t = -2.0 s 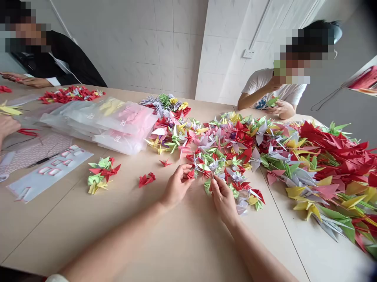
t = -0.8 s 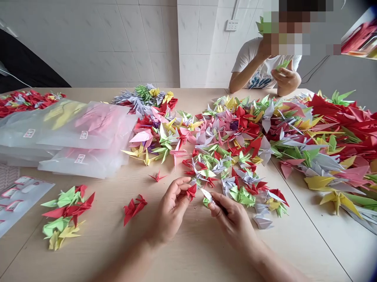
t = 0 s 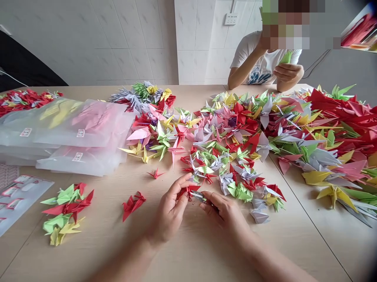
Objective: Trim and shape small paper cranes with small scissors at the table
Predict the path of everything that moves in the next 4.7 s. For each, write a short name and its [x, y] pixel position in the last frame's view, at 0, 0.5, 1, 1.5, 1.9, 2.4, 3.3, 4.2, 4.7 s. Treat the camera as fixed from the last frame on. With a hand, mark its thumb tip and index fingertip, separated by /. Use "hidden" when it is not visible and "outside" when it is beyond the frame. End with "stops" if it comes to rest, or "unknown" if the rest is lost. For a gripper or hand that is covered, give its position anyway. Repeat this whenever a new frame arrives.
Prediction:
small pink-handled scissors: [204, 200] [203, 200] [204, 199] [205, 210] [223, 203] [223, 205] [222, 200] [206, 228] [218, 225]
red paper crane: [191, 190] [191, 191] [191, 190] [185, 182] [177, 202] [144, 205] [91, 208] stops
lavender paper crane: hidden hidden hidden hidden hidden hidden [178, 193] [192, 212] [202, 229]
left hand: [188, 191]/[191, 175] [189, 192]/[192, 175] [189, 192]/[191, 176] [185, 185]/[184, 173] [175, 209]/[184, 199] [116, 210]/[125, 202] [180, 189]/[181, 185] [188, 209]/[183, 208] [201, 232]/[195, 228]
right hand: [202, 203]/[200, 201] [202, 203]/[199, 202] [203, 202]/[202, 207] [201, 214]/[197, 197] [217, 204]/[212, 197] [218, 207]/[211, 199] [214, 206]/[204, 189] [201, 235]/[203, 234] [205, 228]/[214, 238]

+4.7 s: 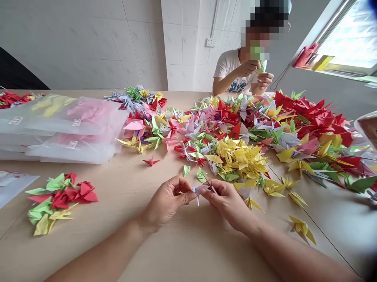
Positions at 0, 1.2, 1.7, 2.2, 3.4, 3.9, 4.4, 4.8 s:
small pink-handled scissors: [210, 186] [209, 181] [212, 181] [201, 192] [201, 191] [208, 183] [208, 176] [205, 178]
lavender paper crane: [197, 192] [200, 197] [195, 192] [181, 179] [185, 182] [184, 182] [178, 182] [145, 182]
left hand: [197, 193]/[191, 194] [201, 205]/[202, 189] [198, 199]/[199, 191] [186, 183]/[184, 179] [188, 188]/[187, 186] [187, 186]/[186, 183] [180, 182]/[181, 185] [126, 181]/[126, 172]
right hand: [200, 189]/[208, 199] [204, 190]/[214, 198] [206, 183]/[206, 191] [197, 197]/[206, 206] [199, 195]/[206, 205] [204, 186]/[207, 195] [207, 178]/[204, 185] [205, 180]/[203, 190]

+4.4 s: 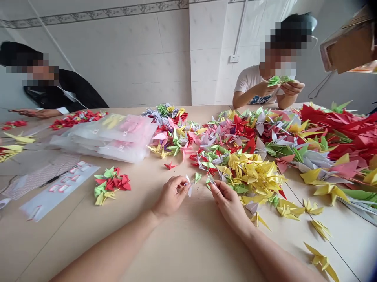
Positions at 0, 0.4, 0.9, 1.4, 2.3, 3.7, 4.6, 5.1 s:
small pink-handled scissors: [213, 183] [210, 184] [210, 185] [205, 195] [206, 195] [206, 196] [206, 196] [206, 191]
lavender paper crane: [188, 185] [163, 181] [133, 176] stops
red paper crane: [170, 166] [170, 166] [189, 182] [190, 183] [194, 187] [195, 188] [195, 188] [171, 166]
left hand: [189, 185]/[190, 187] [151, 177]/[152, 171] [188, 178]/[192, 182] [193, 185]/[194, 179] [194, 190]/[192, 190] [194, 190]/[193, 190] [194, 191]/[193, 191] [174, 168]/[172, 167]
right hand: [211, 184]/[209, 190] [209, 186]/[208, 194] [208, 188]/[207, 193] [202, 197]/[206, 206] [204, 198]/[212, 206] [204, 199]/[211, 207] [205, 199]/[212, 208] [205, 193]/[211, 201]

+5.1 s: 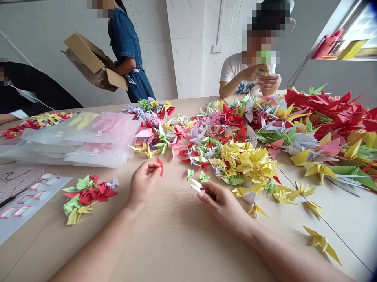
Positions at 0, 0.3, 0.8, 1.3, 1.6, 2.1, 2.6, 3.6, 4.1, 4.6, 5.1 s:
small pink-handled scissors: [200, 189] [202, 189] [209, 173] [209, 189] [209, 188] [212, 180] [211, 182] [204, 179] [201, 189] [202, 192] [202, 192]
red paper crane: [160, 166] [120, 161] [102, 180] stops
light green paper crane: [191, 174] [191, 174] [191, 174] [197, 185] [200, 186] [200, 187] [201, 193] [192, 186] [187, 181] [188, 184] [188, 185]
left hand: [162, 168]/[161, 167] [122, 164]/[123, 162] [197, 178]/[199, 174] [191, 184]/[191, 188] [196, 189]/[194, 193] [191, 184]/[191, 181] [197, 194]/[201, 188] [191, 186]/[191, 183] [185, 181]/[186, 179] [186, 183]/[188, 181] [187, 183]/[190, 181]
right hand: [200, 192]/[207, 200] [200, 194]/[205, 201] [210, 177]/[207, 184] [197, 192]/[204, 195] [197, 193]/[204, 197] [206, 188]/[215, 195] [205, 189]/[211, 196] [206, 182]/[201, 194] [199, 190]/[200, 199] [198, 195]/[208, 203] [199, 195]/[209, 203]

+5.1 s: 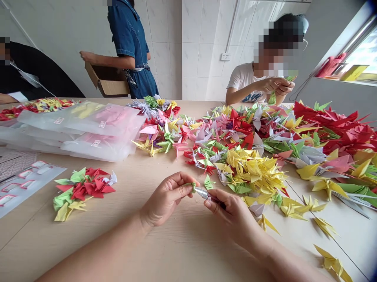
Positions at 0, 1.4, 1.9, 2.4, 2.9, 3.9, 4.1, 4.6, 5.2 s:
small pink-handled scissors: [209, 197] [209, 198] [210, 197] [210, 197] [213, 186] [206, 197] [208, 198] [215, 196] [215, 191]
light green paper crane: [194, 188] [195, 187] [195, 188] [194, 187] [180, 188] [149, 196] [154, 200] [143, 197] [143, 197]
left hand: [194, 186]/[197, 185] [196, 186]/[195, 186] [196, 186]/[194, 186] [196, 186]/[194, 186] [185, 178]/[187, 176] [164, 191]/[164, 189] [164, 192]/[163, 187] [204, 201]/[202, 185] [214, 190]/[216, 175]
right hand: [205, 201]/[217, 211] [207, 201]/[219, 212] [207, 200]/[218, 213] [206, 201]/[216, 213] [214, 185]/[214, 198] [205, 202]/[202, 209] [208, 202]/[204, 209] [217, 202]/[204, 200] [217, 196]/[205, 193]

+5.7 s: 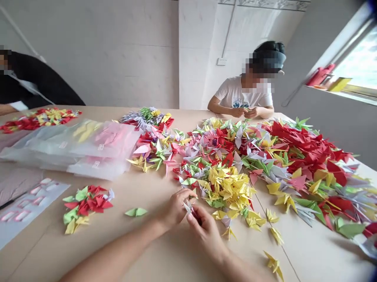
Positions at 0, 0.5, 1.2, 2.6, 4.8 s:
small pink-handled scissors: [191, 211] [212, 161] [216, 167] [200, 173] [213, 173]
light green paper crane: [185, 186] [174, 167] [178, 167] [179, 171] [178, 170]
left hand: [194, 199]/[198, 198] [171, 169]/[174, 161] [172, 166]/[173, 160] [173, 168]/[166, 168] [166, 166]/[166, 166]
right hand: [189, 214]/[186, 213] [210, 179]/[212, 152] [203, 188]/[218, 146] [191, 175]/[187, 160] [209, 175]/[204, 162]

